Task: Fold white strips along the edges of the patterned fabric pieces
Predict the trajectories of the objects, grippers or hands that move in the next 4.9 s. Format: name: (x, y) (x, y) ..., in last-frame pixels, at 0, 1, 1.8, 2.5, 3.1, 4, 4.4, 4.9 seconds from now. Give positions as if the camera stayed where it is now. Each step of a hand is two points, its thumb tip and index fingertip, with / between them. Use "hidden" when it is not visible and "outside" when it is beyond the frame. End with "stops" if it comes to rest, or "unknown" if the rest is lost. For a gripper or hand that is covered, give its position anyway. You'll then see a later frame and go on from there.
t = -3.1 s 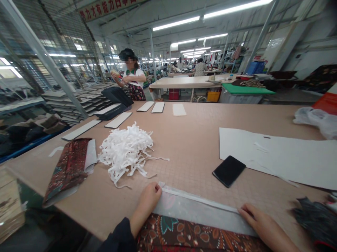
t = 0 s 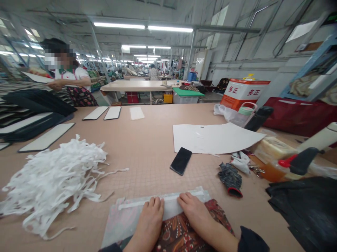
patterned fabric piece with white lining: (170, 225) (176, 220) (179, 218) (184, 221) (185, 221) (184, 221) (180, 220) (176, 220)
white strip: (164, 198) (159, 199) (161, 197) (162, 197) (162, 197) (162, 196) (161, 198) (156, 198)
left hand: (155, 211)/(163, 200) (191, 192)/(191, 191) (196, 192)/(197, 191) (197, 193)/(200, 190) (197, 195)/(200, 191) (196, 193)/(200, 189) (191, 191)/(193, 193) (182, 198)/(183, 197)
right hand: (186, 204)/(179, 204) (207, 194)/(205, 194) (207, 192)/(200, 183) (204, 188)/(202, 189) (203, 186)/(201, 186) (203, 183)/(200, 182) (203, 190)/(196, 189) (199, 198)/(193, 195)

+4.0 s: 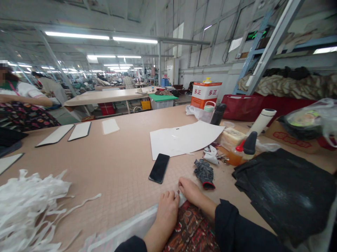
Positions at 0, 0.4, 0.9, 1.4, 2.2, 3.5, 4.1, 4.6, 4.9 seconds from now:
patterned fabric piece with white lining: (167, 239) (162, 239) (158, 242) (149, 248) outside outside outside outside outside
white strip: (141, 218) (140, 221) (134, 223) (148, 216) (129, 227) hidden hidden hidden hidden
left hand: (176, 202)/(180, 196) (171, 201)/(174, 202) (163, 212)/(164, 211) (143, 221)/(143, 224) (123, 239)/(123, 241) outside outside outside outside
right hand: (182, 189)/(179, 189) (182, 196)/(176, 198) (179, 206)/(173, 205) (166, 213)/(162, 215) (141, 233)/(136, 230) outside outside (124, 248)/outside (109, 248)/(105, 251)

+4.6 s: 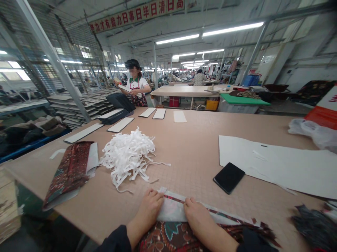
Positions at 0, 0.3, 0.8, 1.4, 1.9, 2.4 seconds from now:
left hand: (163, 203)/(165, 203) (159, 198)/(161, 191) (160, 193)/(159, 188) (159, 200)/(163, 200) (159, 200)/(164, 193) (159, 200)/(164, 194)
right hand: (187, 208)/(183, 210) (176, 199)/(173, 198) (169, 192)/(164, 189) (164, 189)/(162, 192) (165, 187)/(161, 187) (165, 193)/(163, 195)

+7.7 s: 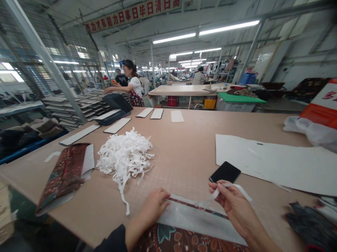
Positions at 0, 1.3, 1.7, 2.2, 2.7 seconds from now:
white strip: (232, 186) (212, 196) (198, 206) stops
left hand: (171, 205)/(174, 201) (170, 203)/(172, 208) (161, 195)/(161, 198) (157, 194)/(160, 191) (158, 194)/(160, 189)
right hand: (219, 183)/(219, 184) (194, 195)/(194, 197) (202, 207)/(201, 209) stops

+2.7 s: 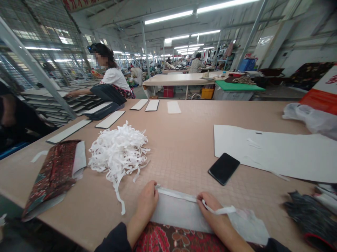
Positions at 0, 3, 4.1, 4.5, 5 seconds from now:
patterned fabric piece with white lining: (192, 231) (181, 238) (200, 228) (208, 230) (211, 229)
white strip: (196, 200) (198, 207) (201, 200) (193, 196) (190, 194)
left hand: (154, 191)/(157, 185) (163, 207)/(167, 204) (196, 209)/(198, 206) (194, 206)/(206, 201) (212, 211)/(216, 205)
right hand: (200, 201)/(199, 203) (194, 202)/(193, 200) (214, 203)/(209, 204) (242, 211)/(237, 211) (243, 211)/(239, 208)

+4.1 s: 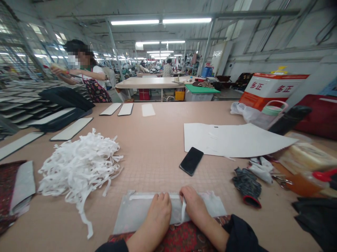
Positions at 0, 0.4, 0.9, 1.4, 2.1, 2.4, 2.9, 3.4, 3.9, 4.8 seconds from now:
patterned fabric piece with white lining: (173, 224) (179, 223) (183, 221) (186, 220) (178, 225) (176, 228) (186, 216) (194, 221) stops
white strip: (173, 197) (166, 196) (164, 194) (167, 194) (178, 197) (176, 199) (168, 195) (170, 193) (168, 194) (167, 194)
left hand: (168, 207)/(171, 203) (167, 205)/(177, 197) (182, 205)/(186, 197) (181, 205)/(186, 199) (173, 212)/(176, 204) (130, 213)/(138, 205) (203, 196)/(202, 190) (208, 195)/(210, 193) (207, 198)/(211, 194) (207, 198)/(212, 193)
right hand: (184, 196)/(180, 198) (205, 196)/(202, 197) (206, 196)/(203, 195) (214, 195)/(209, 192) (210, 211)/(197, 202) (218, 204)/(209, 202) (216, 194)/(216, 194) (217, 193)/(214, 191) (213, 189)/(212, 190) (213, 187)/(211, 185)

